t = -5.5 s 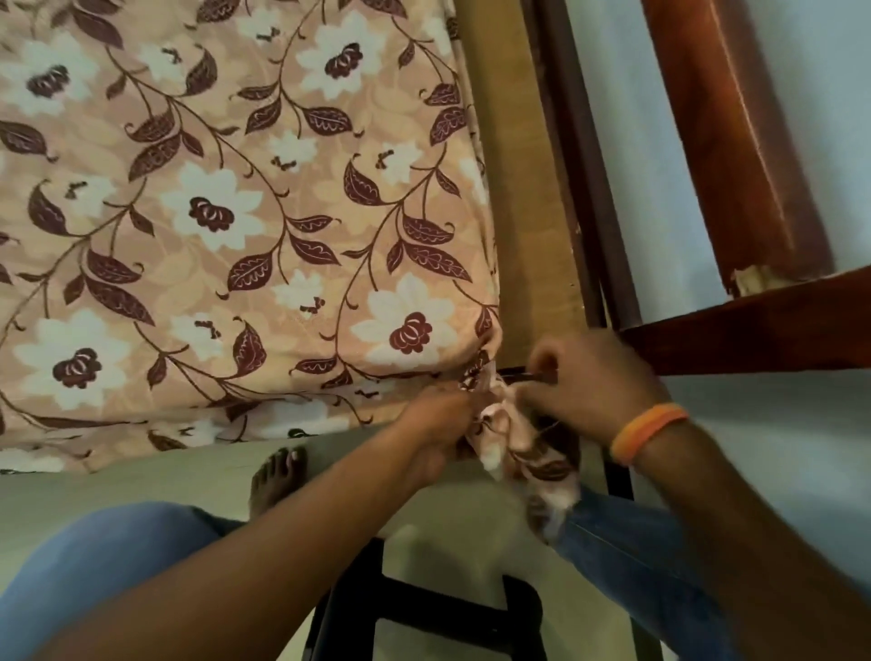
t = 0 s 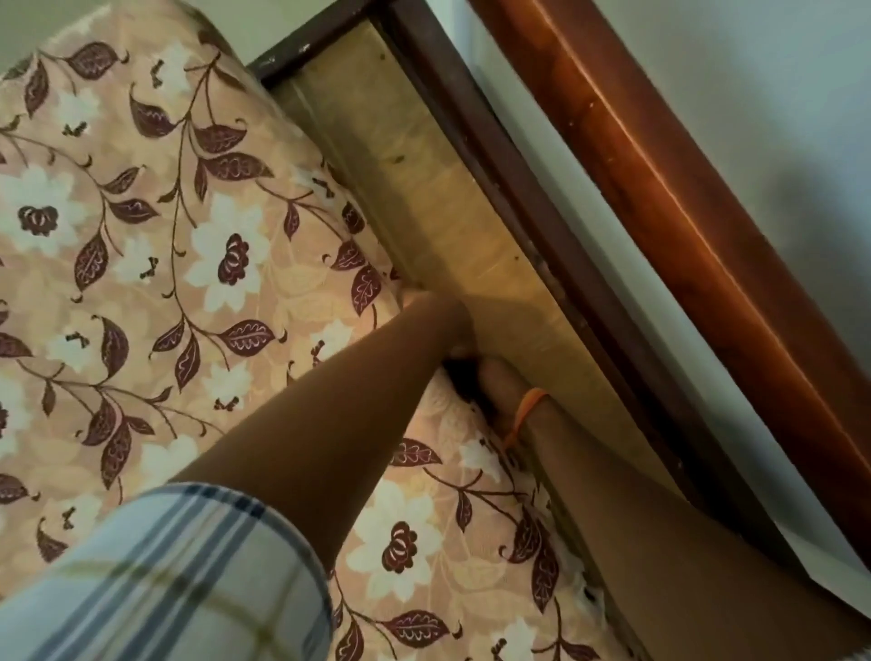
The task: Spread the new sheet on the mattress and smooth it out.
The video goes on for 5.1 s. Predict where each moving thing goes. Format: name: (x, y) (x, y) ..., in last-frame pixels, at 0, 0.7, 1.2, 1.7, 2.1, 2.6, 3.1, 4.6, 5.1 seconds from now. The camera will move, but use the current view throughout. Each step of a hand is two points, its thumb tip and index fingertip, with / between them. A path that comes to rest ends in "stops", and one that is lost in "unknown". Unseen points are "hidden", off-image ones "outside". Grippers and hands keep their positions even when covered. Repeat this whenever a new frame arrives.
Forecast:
peach floral bedsheet: (204, 300) (198, 264) (193, 239) (183, 325) (207, 400) outside stops

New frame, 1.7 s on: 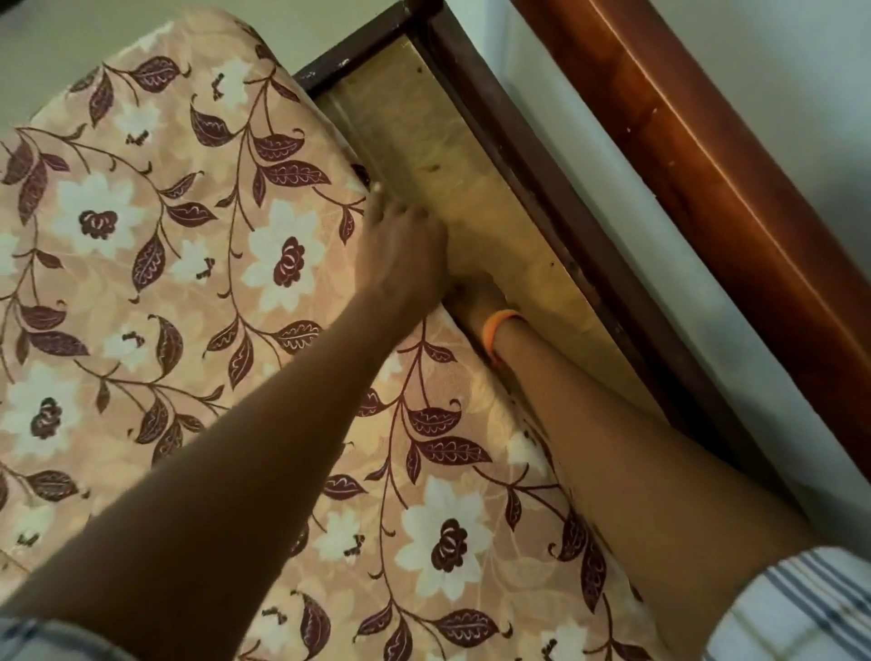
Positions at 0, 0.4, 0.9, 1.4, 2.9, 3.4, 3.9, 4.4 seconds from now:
peach floral bedsheet: (231, 327) (254, 401) outside stops
left hand: (445, 246)/(438, 240) (588, 489)/(558, 469) (547, 660)/(521, 598) unknown
right hand: (433, 282)/(433, 301) (594, 457)/(563, 457) (626, 642)/(609, 630) unknown

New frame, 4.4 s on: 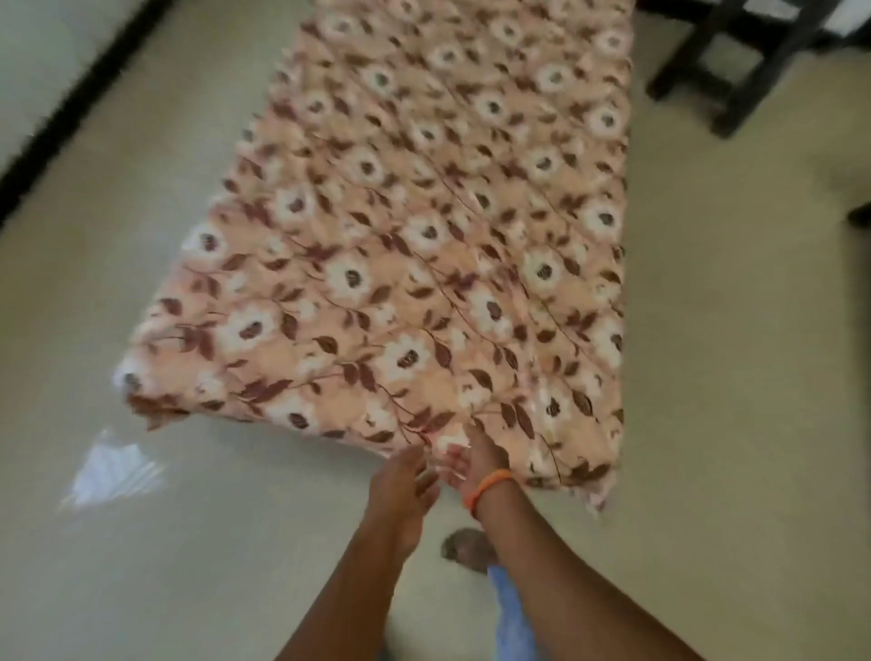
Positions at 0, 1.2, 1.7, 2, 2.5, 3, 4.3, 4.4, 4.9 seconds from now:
peach floral bedsheet: (429, 218) (452, 261) (439, 236) (438, 234) (447, 264) (451, 180) (470, 162) (470, 165) (454, 189)
left hand: (428, 451)/(431, 457) (468, 339)/(469, 350) (571, 380)/(567, 365) (605, 382)/(591, 368) (611, 358)/(581, 357) (610, 356)/(587, 354) (636, 416)/(635, 417) (629, 420)/(633, 426) (633, 439)/(635, 443)
right hand: (462, 428)/(454, 443) (502, 359)/(500, 369) (603, 409)/(602, 408) (640, 391)/(635, 395) (619, 381)/(621, 384) (630, 392)/(644, 407) (646, 447)/(631, 424) (643, 457)/(627, 425) (626, 422)/(628, 388)

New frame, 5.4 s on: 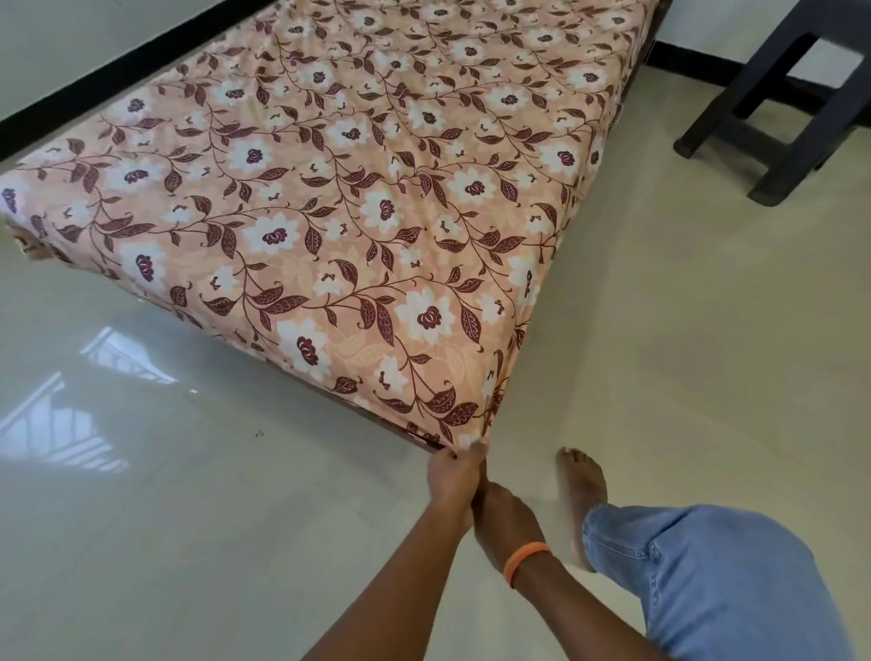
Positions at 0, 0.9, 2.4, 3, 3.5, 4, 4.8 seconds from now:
peach floral bedsheet: (367, 164) (370, 197) (359, 223) (367, 219) (369, 214) (366, 219) (370, 211)
left hand: (483, 444)/(477, 445) (462, 449)/(462, 465) (445, 441)/(452, 430) (410, 414)/(436, 419) (409, 405)/(439, 410) (401, 401)/(437, 402) (401, 400)/(442, 403)
right hand: (479, 496)/(474, 472) (468, 444)/(460, 446) (472, 465)/(461, 459) (489, 395)/(454, 398) (470, 403)/(460, 408) (501, 382)/(470, 384) (505, 384)/(477, 405)

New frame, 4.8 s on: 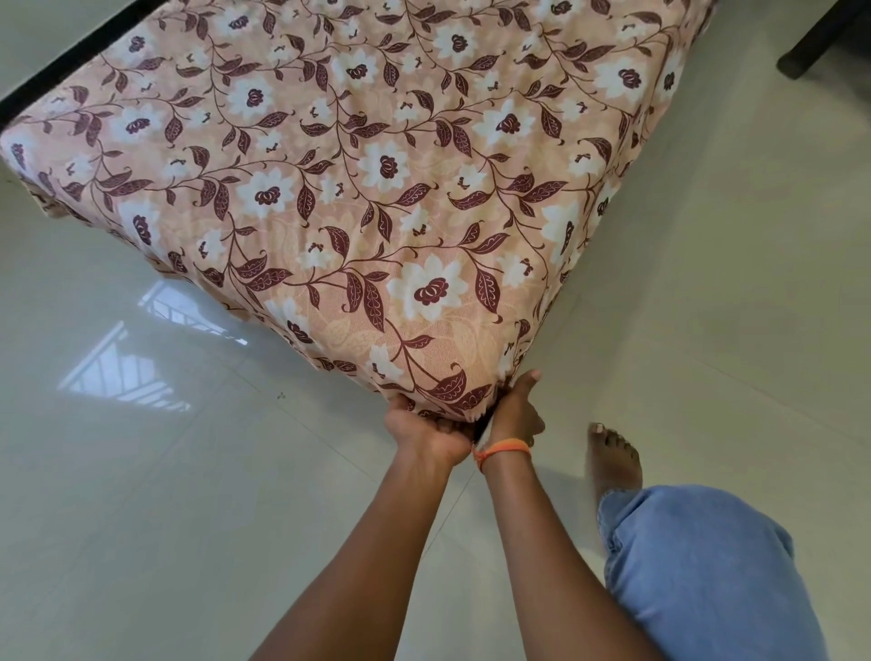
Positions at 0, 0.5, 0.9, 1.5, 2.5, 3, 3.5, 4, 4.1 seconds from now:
peach floral bedsheet: (374, 157) (379, 150) (416, 95) (464, 76) (464, 76) (464, 76) outside (115, 52) (116, 68)
left hand: (407, 380)/(456, 384) (408, 383)/(441, 382) (474, 404)/(458, 350) (392, 309)/(414, 280) outside outside outside (7, 168)/(14, 173) (2, 190)/(1, 199)
right hand: (531, 366)/(498, 387) (526, 370)/(486, 374) (476, 399)/(484, 344) (476, 271)/(465, 267) outside outside outside outside/(12, 173) outside/(24, 184)

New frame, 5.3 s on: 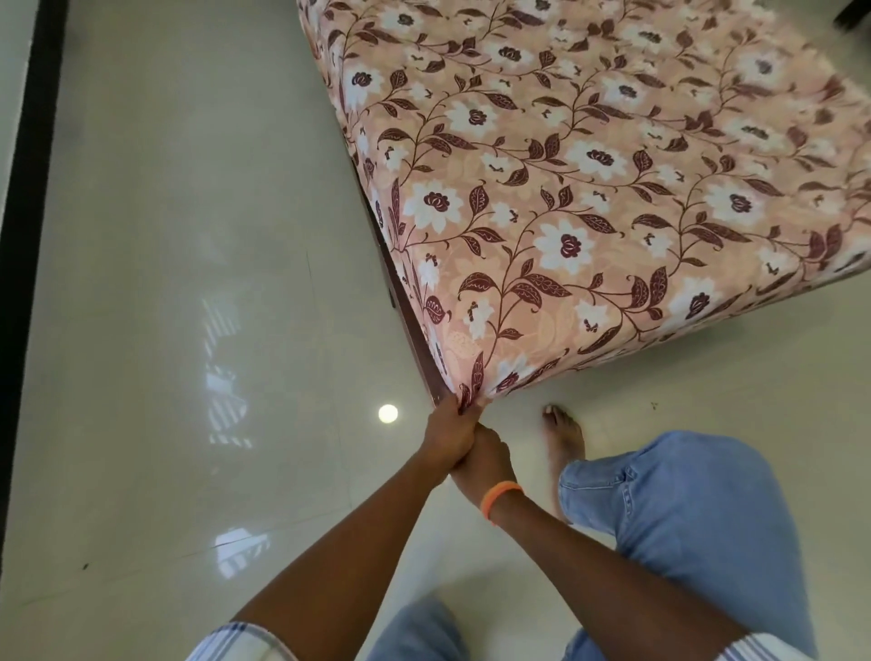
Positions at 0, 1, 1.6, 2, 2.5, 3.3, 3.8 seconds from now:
peach floral bedsheet: (572, 164) (563, 181) (566, 192) (566, 190) (566, 188) (583, 192) (592, 199)
left hand: (481, 398)/(476, 394) (463, 398)/(452, 395) (453, 395)/(449, 386) unknown
right hand: (455, 434)/(454, 425) (467, 413)/(472, 404) (485, 403)/(484, 393) unknown

